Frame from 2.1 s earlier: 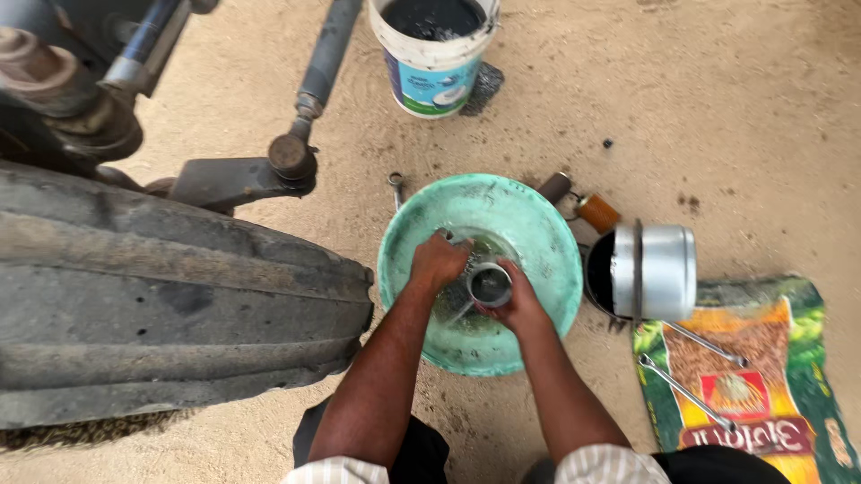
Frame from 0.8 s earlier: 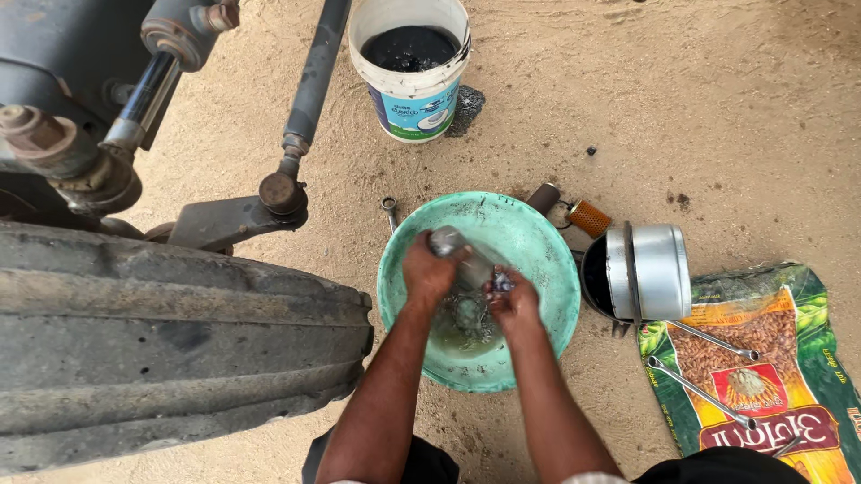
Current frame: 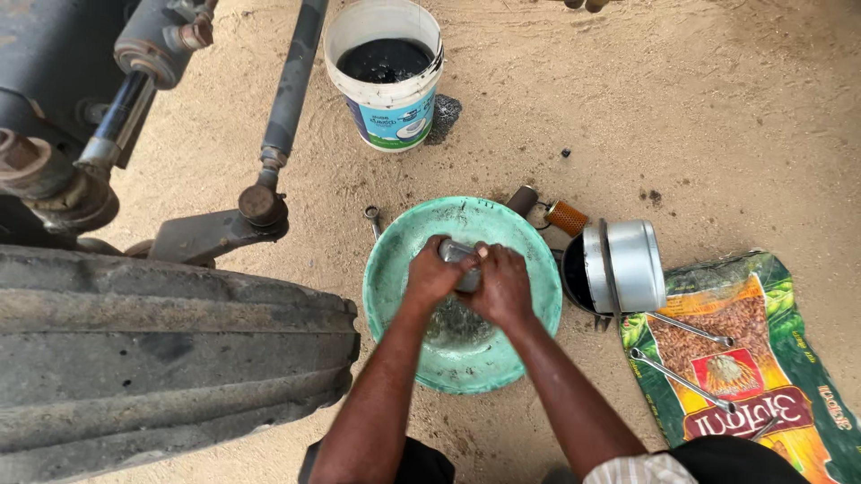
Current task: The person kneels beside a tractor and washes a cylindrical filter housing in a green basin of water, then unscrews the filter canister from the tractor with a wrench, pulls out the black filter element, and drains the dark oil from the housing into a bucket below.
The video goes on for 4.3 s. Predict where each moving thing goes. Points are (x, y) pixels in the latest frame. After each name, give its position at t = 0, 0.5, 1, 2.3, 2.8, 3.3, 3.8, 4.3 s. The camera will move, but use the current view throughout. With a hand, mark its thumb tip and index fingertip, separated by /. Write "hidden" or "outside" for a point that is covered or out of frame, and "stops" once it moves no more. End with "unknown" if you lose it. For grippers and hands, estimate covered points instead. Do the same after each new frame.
small grey metal filter housing: (460, 265) (463, 274) (470, 273) (469, 264) (460, 254) (465, 254) (497, 304) (496, 273)
left hand: (479, 258)/(449, 241) (476, 254)/(449, 246) (486, 263)/(457, 237) (476, 248)/(459, 228) (468, 253)/(439, 217) (476, 271)/(463, 207) (457, 267)/(451, 232) (466, 254)/(459, 234)
right hand: (462, 299)/(480, 254) (452, 316)/(475, 253) (455, 314)/(470, 266) (468, 301)/(468, 257) (471, 290)/(478, 271) (454, 291)/(463, 224) (493, 323)/(509, 280) (488, 304)/(510, 258)

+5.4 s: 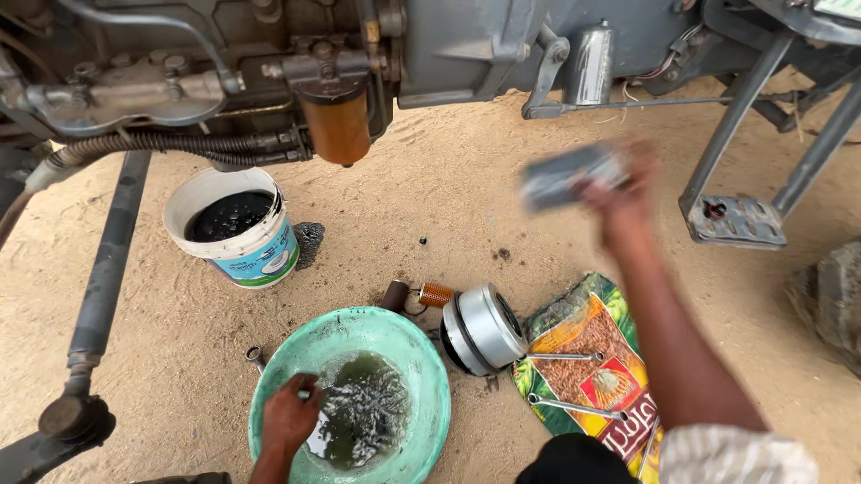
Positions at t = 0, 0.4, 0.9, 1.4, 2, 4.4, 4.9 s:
small grey metal filter housing: (572, 176) (679, 45) (634, 61) (626, 71) (614, 86) hidden hidden
large silver filter element with black seal: (484, 328) (484, 328) (484, 328) (484, 328) (478, 330) (352, 405) (352, 405)
black oily metal bowl: (453, 342) (453, 342) (453, 342) (453, 342) (453, 342) (453, 342) (474, 341)
left hand: (318, 388)/(313, 379) (303, 434)/(299, 419) (281, 412)/(284, 400) (322, 386)/(318, 383) (456, 338)/(412, 338) (405, 360)/(388, 360) (474, 359)/(460, 366)
right hand: (585, 187)/(627, 151) (668, 34)/outside (616, 50)/(652, 20) (570, 58)/(587, 43) (505, 125)/(513, 104) unknown

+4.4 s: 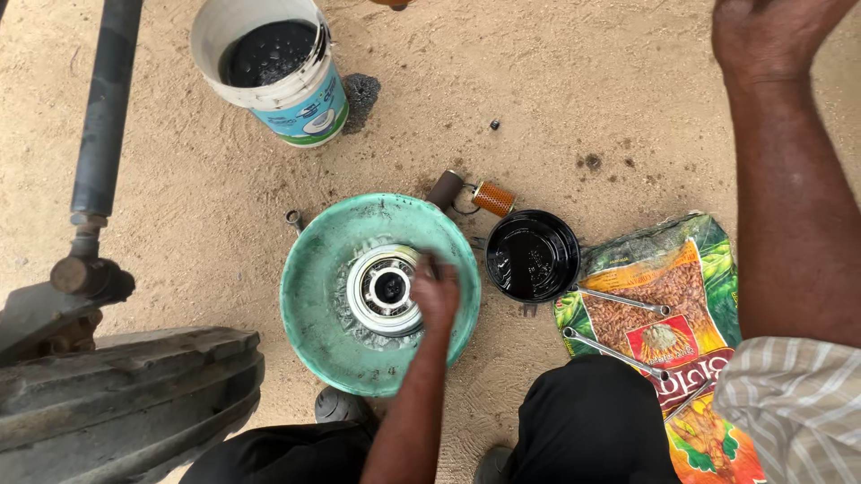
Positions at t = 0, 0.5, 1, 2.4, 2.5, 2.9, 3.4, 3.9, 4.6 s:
black oily metal bowl: (533, 255) (530, 254) (529, 224) (188, 26) (191, 20) (206, 22) (218, 19) (211, 26) (230, 19)
left hand: (450, 266)/(432, 260) (526, 279)/(508, 280) (511, 255)/(512, 255) (173, 52)/(172, 60) (164, 38)/(162, 45) (163, 1)/outside outside (187, 17)/(166, 1) (225, 10)/(213, 34)

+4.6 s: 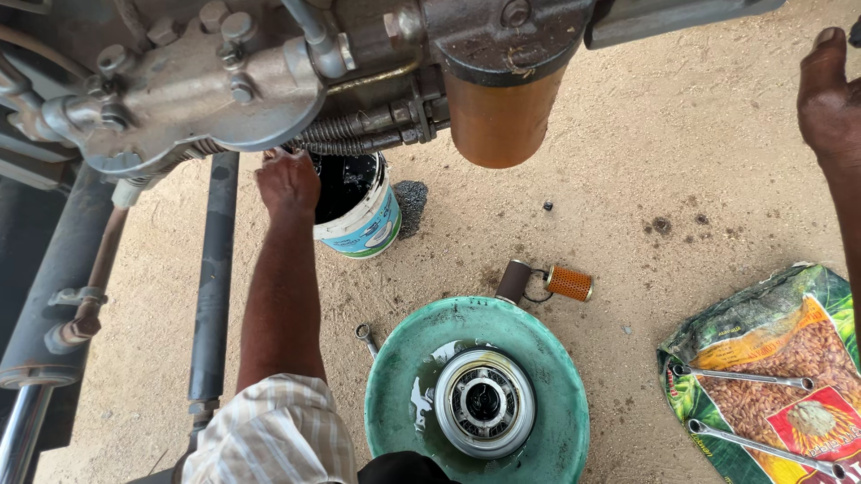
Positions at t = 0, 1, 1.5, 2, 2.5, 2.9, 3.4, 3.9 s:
left hand: (304, 160)/(294, 182) (333, 180)/(322, 169) (343, 199)/(351, 167) (346, 206)/(353, 179) stops
right hand: (827, 49)/(825, 49) (828, 61)/(838, 52) (824, 59)/(819, 63) (820, 59)/(821, 66) (825, 61)/(834, 59) (824, 67)/(830, 60) (824, 66)/(836, 54) (825, 68)/(838, 56)

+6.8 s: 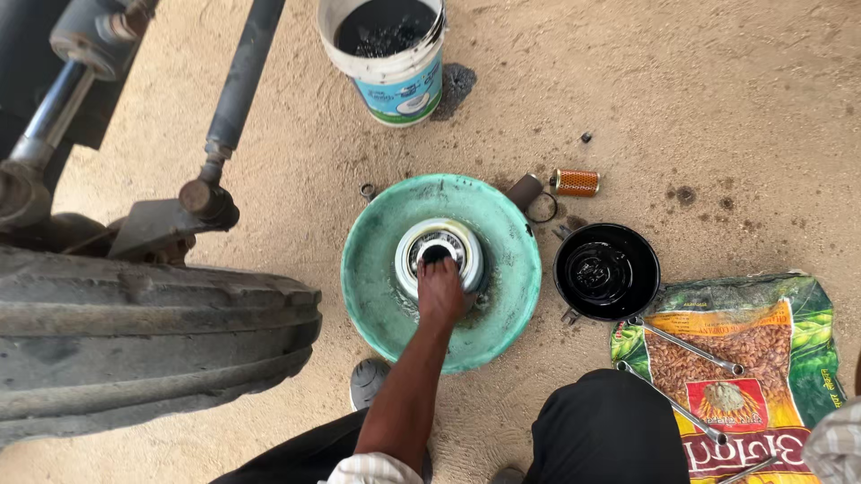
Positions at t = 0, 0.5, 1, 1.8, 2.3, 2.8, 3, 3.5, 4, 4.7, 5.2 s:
large silver filter element with black seal: (439, 259) (439, 265) (423, 287) (441, 279) (446, 274) (440, 281) (427, 293) (421, 283) (412, 293) (409, 282) (405, 290)
left hand: (473, 301)/(448, 266) (452, 274)/(432, 262) (366, 293)/(396, 282) (400, 301)/(421, 301) (401, 287)/(421, 281) (386, 298)/(408, 299) (395, 282)/(418, 277) (412, 283)/(406, 282) (395, 270)/(397, 292) (387, 254)/(402, 279) (391, 267)/(400, 287)

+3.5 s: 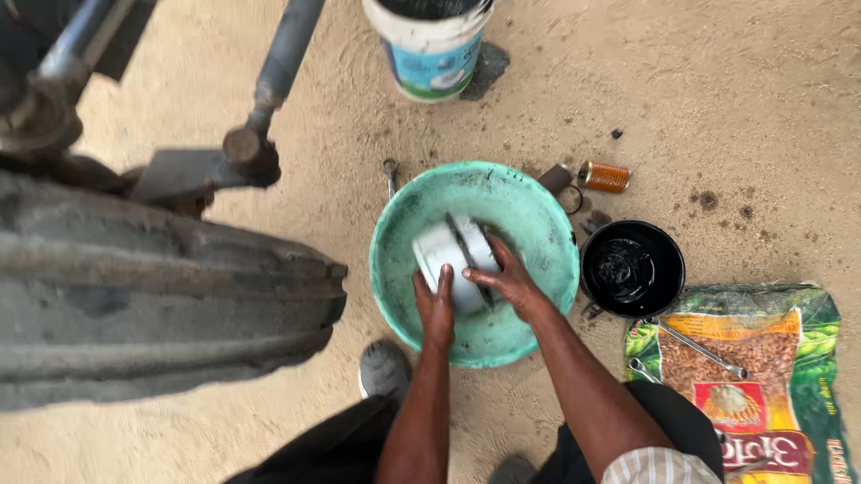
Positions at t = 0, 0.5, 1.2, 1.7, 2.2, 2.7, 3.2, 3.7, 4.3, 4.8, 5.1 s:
large silver filter element with black seal: (456, 265) (441, 276) (448, 263) (443, 270) (448, 269) (452, 270) (460, 274) (450, 252) (474, 271) (476, 261) (484, 250)
left hand: (444, 263)/(431, 263) (424, 249)/(419, 273) (418, 232)/(426, 260) (420, 246)/(423, 268) (413, 260)/(421, 265) (430, 235)/(430, 264) (437, 246)/(447, 268) (499, 268)/(463, 255) (410, 283)/(383, 265) (395, 295)/(382, 292) (397, 295)/(382, 293)
right hand: (465, 272)/(485, 237) (520, 221)/(511, 233) (453, 263)/(446, 247) (439, 256)/(431, 227) (470, 258)/(471, 234) (469, 252)/(465, 258) (463, 261)/(453, 241) (514, 238)/(516, 230) (469, 329)/(459, 279) (464, 310)/(464, 254) (475, 303)/(470, 244)

